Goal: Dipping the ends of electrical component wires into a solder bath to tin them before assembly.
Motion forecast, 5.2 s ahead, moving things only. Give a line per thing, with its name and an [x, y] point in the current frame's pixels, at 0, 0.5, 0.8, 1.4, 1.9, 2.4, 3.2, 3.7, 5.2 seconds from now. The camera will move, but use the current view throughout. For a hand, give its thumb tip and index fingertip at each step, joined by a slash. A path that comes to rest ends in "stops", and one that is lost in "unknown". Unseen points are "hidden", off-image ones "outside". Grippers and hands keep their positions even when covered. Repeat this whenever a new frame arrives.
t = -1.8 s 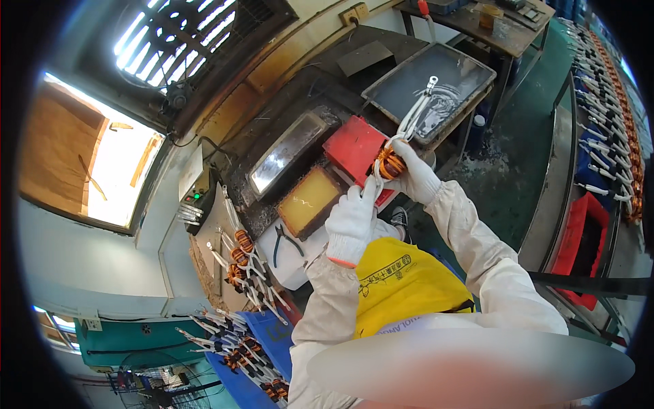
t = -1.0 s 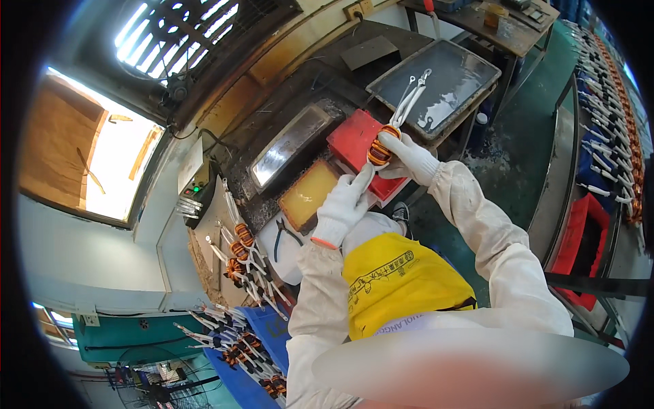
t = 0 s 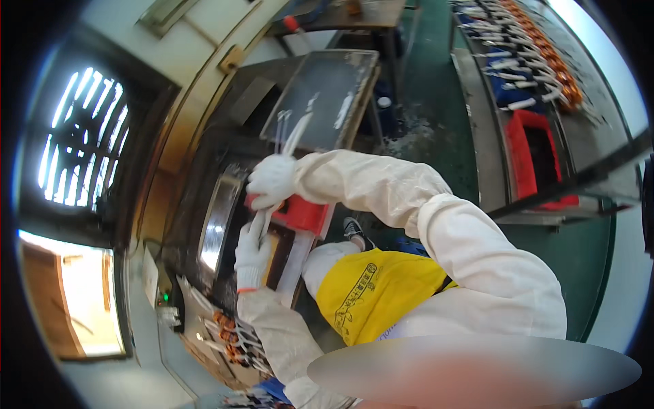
copper toroidal coil with white leads: [272, 187] [267, 195] [271, 191] [273, 194] [273, 192] [268, 186] [251, 176] [250, 177] [247, 183]
left hand: [264, 238]/[259, 211] [270, 210]/[266, 209] [273, 207]/[262, 204] [274, 210]/[259, 203] [274, 210]/[261, 202] [270, 210]/[260, 202] [247, 190]/[242, 183] [245, 188]/[242, 183] [243, 193]/[241, 184]
right hand: [257, 205]/[261, 194] [256, 190]/[263, 180] [256, 184]/[264, 176] [255, 183]/[265, 176] [254, 182]/[265, 175] [272, 200]/[256, 182] [254, 186]/[243, 170] [249, 189]/[244, 172] [246, 193]/[242, 176]

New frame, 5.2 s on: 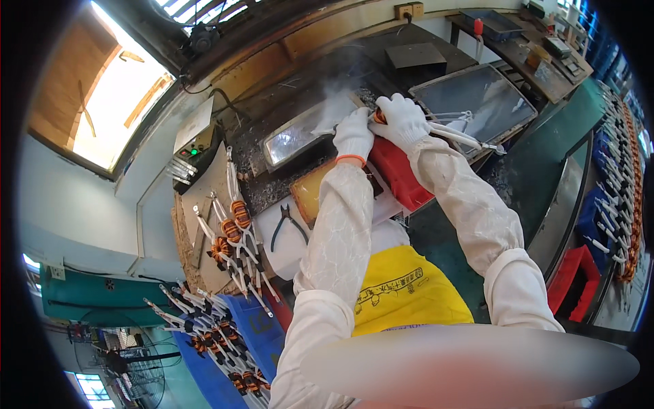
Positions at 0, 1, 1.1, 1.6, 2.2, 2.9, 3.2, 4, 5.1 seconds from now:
copper toroidal coil with white leads: [379, 117] [383, 115] [383, 115] [394, 119] [404, 124] [436, 125] [449, 142] [442, 139] [458, 125]
left hand: [365, 122]/[368, 112] [366, 122]/[369, 112] [368, 121]/[369, 113] [378, 123]/[379, 116] [391, 137]/[389, 118] [423, 198]/[418, 175] [424, 199]/[419, 176] [394, 231]/[391, 214] [322, 334]/[317, 332]
right hand: [374, 124]/[383, 108] [378, 124]/[385, 105] [378, 124]/[386, 106] [386, 128]/[399, 112] [400, 135]/[408, 113] [421, 135]/[438, 113] [436, 147]/[458, 129] [434, 147]/[455, 127] [448, 132]/[469, 116]

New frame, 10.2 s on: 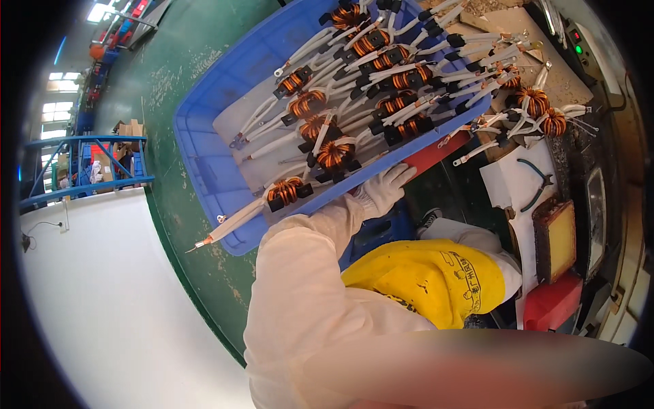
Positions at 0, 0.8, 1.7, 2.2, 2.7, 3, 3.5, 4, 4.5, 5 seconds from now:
copper toroidal coil with white leads: hidden hidden hidden [553, 350] hidden hidden hidden [547, 350] [543, 353] [493, 382]
left hand: [400, 193]/[402, 186] [400, 193]/[408, 178] [399, 196]/[397, 193] [399, 195]/[398, 191] [398, 196]/[397, 192] [399, 195]/[398, 192] [399, 195]/[399, 192] [392, 197]/[396, 191] [385, 188]/[389, 185] [383, 186]/[388, 184]

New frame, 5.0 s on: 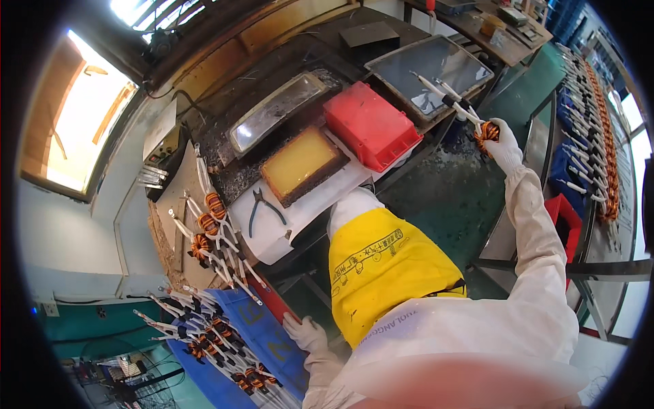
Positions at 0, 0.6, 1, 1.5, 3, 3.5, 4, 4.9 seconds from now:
copper toroidal coil with white leads: [487, 135] [505, 137] [570, 178] [604, 230] [606, 217] hidden hidden hidden
left hand: [313, 323]/[310, 320] [309, 320]/[307, 320] [307, 320]/[306, 318] [306, 321]/[305, 320] [303, 320]/[302, 320] [311, 321]/[305, 319] [292, 300]/[288, 296] [224, 220]/[208, 229]
right hand: [486, 138]/[491, 121] [505, 143]/[510, 126] [574, 183]/[574, 164] [607, 225]/[610, 223] [597, 218]/[604, 209] [589, 185]/[596, 168] [381, 261]/[371, 259] [357, 277]/[350, 279]

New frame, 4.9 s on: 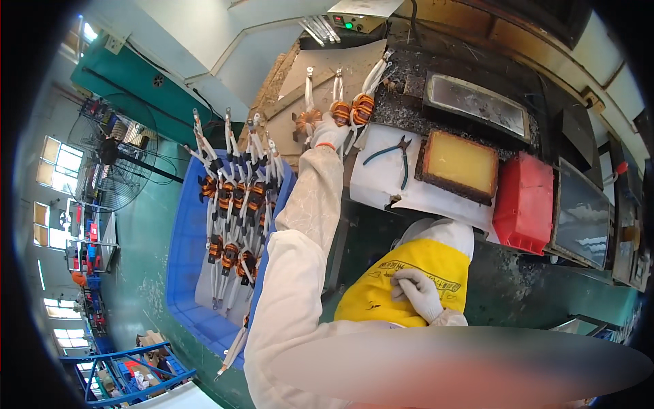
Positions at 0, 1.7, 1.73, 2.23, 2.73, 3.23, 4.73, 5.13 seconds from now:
copper toroidal coil with white leads: [339, 112] [478, 250] [483, 250] [549, 216] [548, 204] [547, 203] [547, 199] [545, 178]
left hand: [352, 124]/[328, 114] [458, 254]/[478, 229] [463, 253]/[484, 229] [453, 222]/[464, 192] [510, 229]/[526, 210] [518, 190]/[518, 181] [520, 184]/[520, 178] [525, 161]/[524, 157]
right hand: [402, 283]/[395, 278] [495, 257]/[495, 235] [496, 257]/[499, 236] [550, 229]/[557, 202] [545, 218]/[556, 193] [537, 216]/[553, 192] [536, 209]/[555, 186] [533, 182]/[555, 167]

